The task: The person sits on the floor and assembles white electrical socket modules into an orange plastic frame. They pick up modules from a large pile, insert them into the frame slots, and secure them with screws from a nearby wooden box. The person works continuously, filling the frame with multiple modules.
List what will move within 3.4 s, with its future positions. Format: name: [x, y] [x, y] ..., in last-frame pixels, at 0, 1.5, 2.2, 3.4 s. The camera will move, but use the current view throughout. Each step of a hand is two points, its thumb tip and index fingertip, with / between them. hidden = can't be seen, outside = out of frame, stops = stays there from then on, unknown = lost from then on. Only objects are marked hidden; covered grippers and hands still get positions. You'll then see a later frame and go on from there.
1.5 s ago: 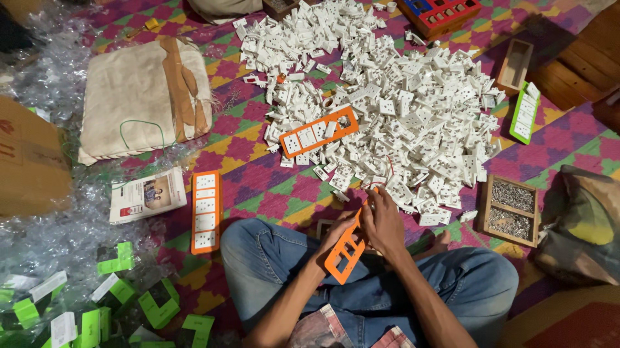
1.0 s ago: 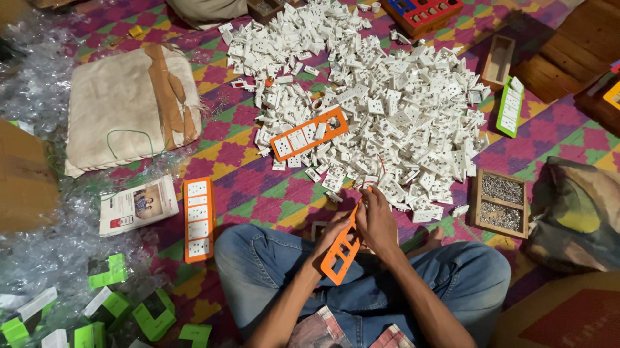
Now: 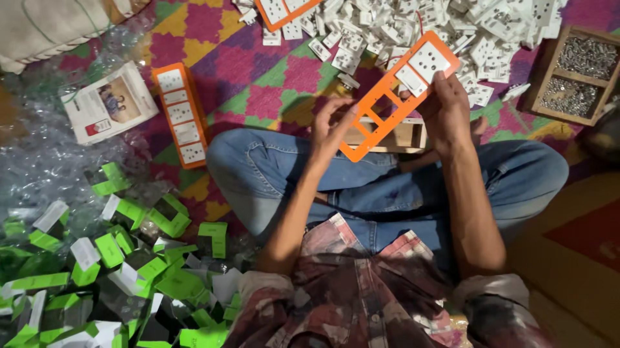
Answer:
orange plastic socket frame: [398, 97] [407, 100] [401, 91] [386, 132]
left hand: [354, 108]/[353, 101] [364, 123]/[360, 123] [379, 140]/[361, 136] [368, 128]/[364, 115]
right hand: [442, 68]/[426, 62] [421, 85]/[435, 65] [370, 119]/[408, 84] [395, 158]/[391, 102]

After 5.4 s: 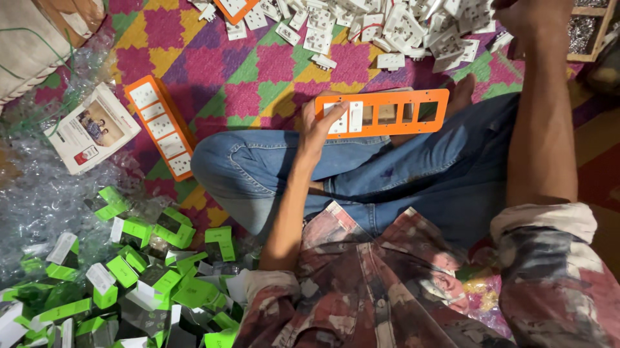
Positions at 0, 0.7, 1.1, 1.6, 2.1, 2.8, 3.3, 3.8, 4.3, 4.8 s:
orange plastic socket frame: [382, 113] [382, 114] [382, 115] [382, 116] [378, 115] [386, 112] [386, 114] [387, 113] [388, 112] [393, 107]
white switch module: hidden [422, 51] [416, 53] [420, 50] [410, 61] [373, 117] [373, 115] [371, 111] stops
left hand: [344, 105]/[344, 106] [348, 106]/[346, 106] [347, 106]/[345, 108] [348, 106]/[345, 111] [345, 104]/[344, 105] [347, 103]/[341, 101] [350, 105]/[345, 106] [365, 115]/[335, 91] [367, 120]/[335, 91] [367, 121]/[336, 89]
right hand: [488, 25]/[493, 16] [428, 71]/[424, 46] [416, 61]/[426, 50] [425, 62]/[429, 41] [405, 76]/[425, 72] [361, 130]/[383, 124] [369, 133]/[378, 124] [371, 137]/[371, 127] [376, 135]/[377, 124] [368, 137]/[380, 98]

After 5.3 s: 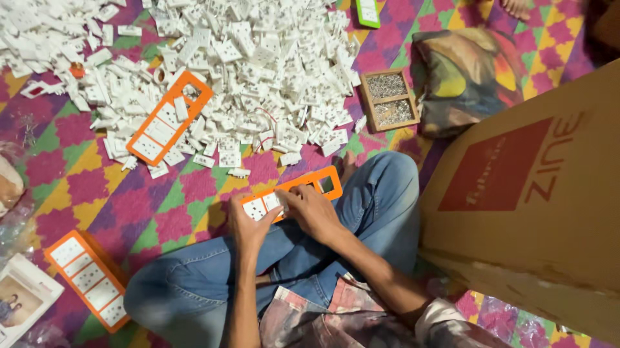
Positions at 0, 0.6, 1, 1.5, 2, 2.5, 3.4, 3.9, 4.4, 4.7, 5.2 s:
orange plastic socket frame: [291, 195] [293, 192] [292, 200] [294, 209] [294, 209] [294, 208] [291, 205] stops
white switch module: [275, 200] [275, 199] [280, 206] [280, 215] [282, 214] [282, 213] [279, 210] stops
left hand: [280, 208]/[247, 195] [279, 207]/[247, 193] [280, 209]/[248, 196] [283, 220]/[262, 203] [284, 218]/[263, 202] [283, 217]/[263, 202] [282, 214]/[262, 197] [283, 230]/[264, 192] [275, 226]/[264, 195] [274, 224]/[263, 195] [281, 228]/[262, 192]
right hand: [288, 214]/[278, 191] [288, 223]/[279, 191] [299, 218]/[274, 183] [301, 229]/[277, 193] [304, 226]/[278, 192] [303, 226]/[278, 191] [300, 224]/[274, 189] stops

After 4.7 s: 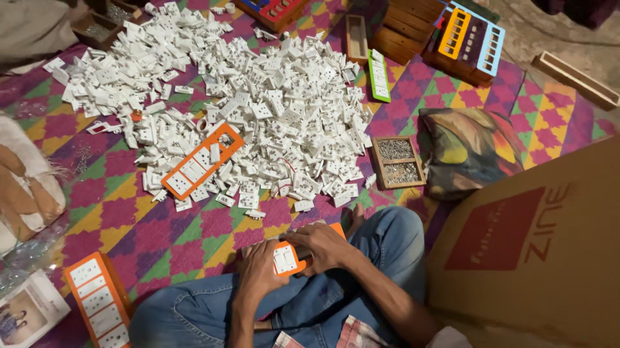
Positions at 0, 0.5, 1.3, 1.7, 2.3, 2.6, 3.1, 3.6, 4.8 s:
white switch module: [290, 258] [291, 256] [291, 254] [288, 256] [287, 264] [285, 270] [288, 265] [282, 257] [281, 260]
left hand: [285, 271]/[278, 241] [291, 276]/[277, 238] [297, 268]/[278, 236] [295, 270]/[276, 240] [295, 280]/[274, 249] [293, 282]/[272, 253] [296, 279]/[276, 250] [290, 274]/[268, 243] [290, 273]/[272, 243]
right hand: [304, 274]/[283, 234] [306, 272]/[283, 234] [303, 271]/[281, 234] [312, 241]/[311, 213] [386, 156]/[388, 152] [391, 158]/[391, 157] [391, 155]/[388, 152] [318, 198]/[317, 196] [285, 253]/[280, 242]

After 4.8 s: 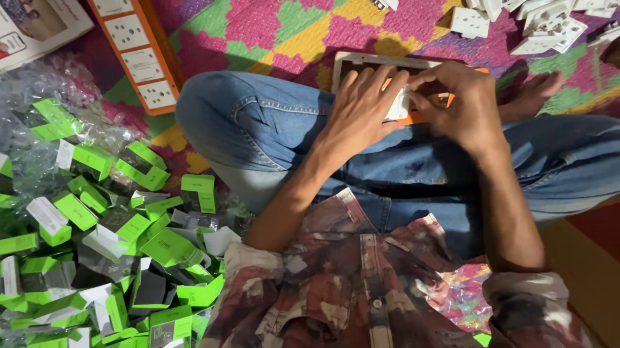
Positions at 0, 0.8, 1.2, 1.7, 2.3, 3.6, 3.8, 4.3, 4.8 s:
orange plastic socket frame: [418, 101] [413, 105] [414, 107] [415, 99] [409, 110] [402, 114] [403, 114] [402, 119] [404, 119]
white switch module: [399, 102] [400, 102] [402, 105] [399, 106] [394, 113] [385, 120] [384, 118] stops
left hand: [401, 124]/[402, 71] [396, 117]/[400, 80] [398, 120]/[400, 85] [396, 121]/[396, 87] [392, 126]/[390, 93] [393, 107]/[382, 80] [392, 107]/[380, 82] [397, 117]/[383, 82] [393, 130]/[382, 87]
right hand: [413, 96]/[417, 77] [411, 91]/[414, 74] [412, 89]/[415, 78] [409, 92]/[421, 87] [401, 97]/[415, 80] [396, 88]/[396, 73] [394, 86]/[398, 72] [394, 87]/[393, 79] [391, 87]/[392, 86]

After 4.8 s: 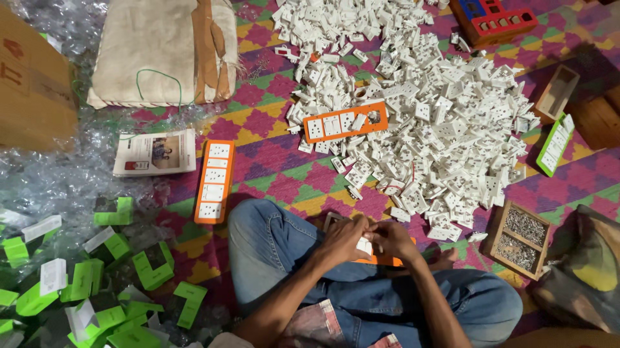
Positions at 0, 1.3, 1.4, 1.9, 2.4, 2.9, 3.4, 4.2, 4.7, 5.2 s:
orange plastic socket frame: [376, 250] [379, 243] [381, 243] [387, 236] [373, 183] [368, 186] [373, 185] [374, 192] [374, 194] [368, 192]
white switch module: [365, 246] [372, 242] [371, 241] [376, 239] [370, 220] [364, 199] [368, 203] [370, 204] [370, 205] [365, 203]
left hand: [368, 258]/[363, 226] [368, 265]/[376, 226] [367, 264]/[376, 230] [375, 254]/[374, 225] [357, 211]/[357, 200] [347, 195]/[369, 198] [352, 199]/[368, 206] [353, 201]/[369, 207] [353, 203]/[368, 208] [351, 202]/[369, 203]
right hand: [366, 236]/[366, 236] [380, 231]/[383, 222] [388, 227]/[391, 218] [440, 217]/[441, 214] [547, 217]/[541, 226] [388, 200]/[388, 193] [384, 208]/[385, 201] [384, 215]/[386, 206] [382, 219]/[385, 207] [399, 211]/[408, 199]

